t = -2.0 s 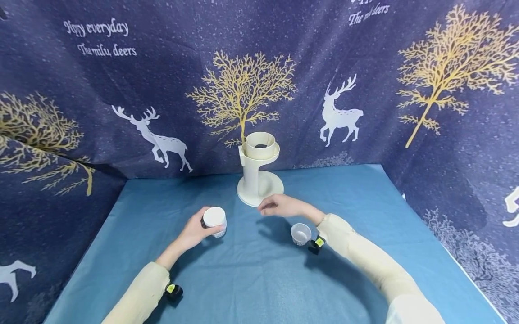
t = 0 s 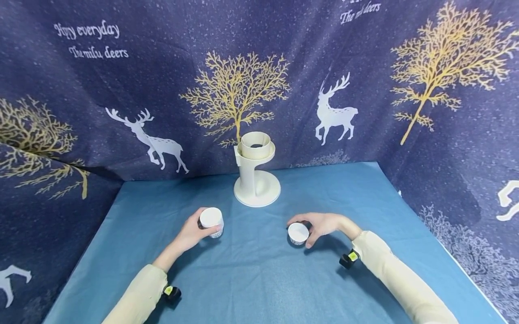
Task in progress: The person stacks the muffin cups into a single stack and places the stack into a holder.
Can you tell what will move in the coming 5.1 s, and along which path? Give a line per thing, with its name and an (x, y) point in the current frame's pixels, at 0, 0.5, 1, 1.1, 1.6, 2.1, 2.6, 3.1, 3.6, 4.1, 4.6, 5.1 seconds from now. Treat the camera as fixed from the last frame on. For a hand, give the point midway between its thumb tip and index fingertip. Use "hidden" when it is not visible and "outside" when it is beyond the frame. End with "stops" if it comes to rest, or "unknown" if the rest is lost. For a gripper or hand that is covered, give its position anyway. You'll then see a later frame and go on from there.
single white muffin cup: (298, 234) (298, 234) (294, 231) (294, 230) (285, 225) (281, 222) (272, 219) (264, 218) (260, 217) (249, 211) (236, 201) (219, 203)
right hand: (296, 236) (295, 237) (291, 233) (290, 233) (281, 229) (276, 225) (268, 221) (260, 221) (255, 220) (244, 213) (230, 203) (213, 203)

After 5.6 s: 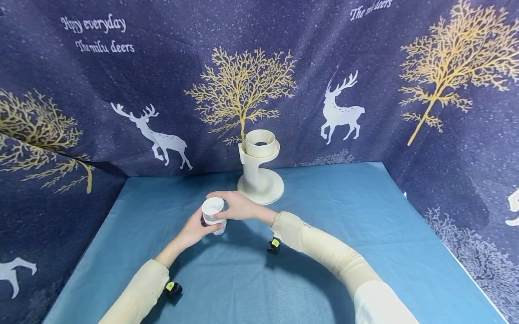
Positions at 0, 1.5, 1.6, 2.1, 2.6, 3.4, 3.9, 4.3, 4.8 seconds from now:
stack of white muffin cups: (215, 222) (215, 219) (215, 218) (214, 218) (216, 215) (227, 211) (234, 209) (238, 206) (244, 204)
left hand: (217, 215) (212, 217) (212, 217) (213, 217) (215, 214) (227, 209) (234, 206) (237, 203) (244, 201)
right hand: (208, 208) (215, 217) (216, 219) (214, 221) (216, 219) (227, 214) (234, 211) (237, 208) (244, 206)

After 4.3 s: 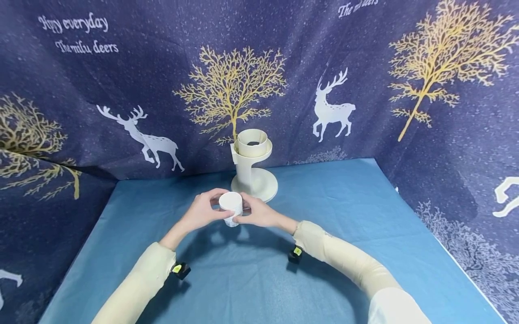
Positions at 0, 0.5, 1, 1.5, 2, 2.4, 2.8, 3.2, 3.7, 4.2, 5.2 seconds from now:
stack of white muffin cups: (231, 207) (237, 205) (243, 200) (250, 190) (253, 179) (253, 169) (254, 160) (254, 149) (253, 138) (253, 133) (252, 124)
left hand: (230, 204) (237, 202) (242, 195) (247, 185) (250, 173) (249, 163) (248, 153) (248, 142) (246, 130) (246, 123) (245, 118)
right hand: (230, 209) (237, 207) (243, 201) (249, 191) (253, 180) (254, 171) (255, 163) (255, 151) (256, 138) (255, 131) (255, 124)

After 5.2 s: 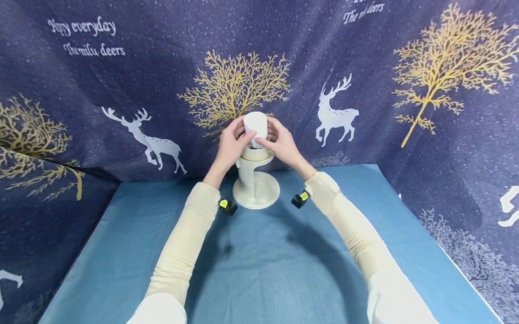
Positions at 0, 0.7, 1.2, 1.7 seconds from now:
stack of white muffin cups: (255, 128) (254, 134) (255, 136) (255, 139)
left hand: (249, 122) (249, 128) (249, 133) (250, 137)
right hand: (259, 128) (257, 132) (257, 136) (258, 139)

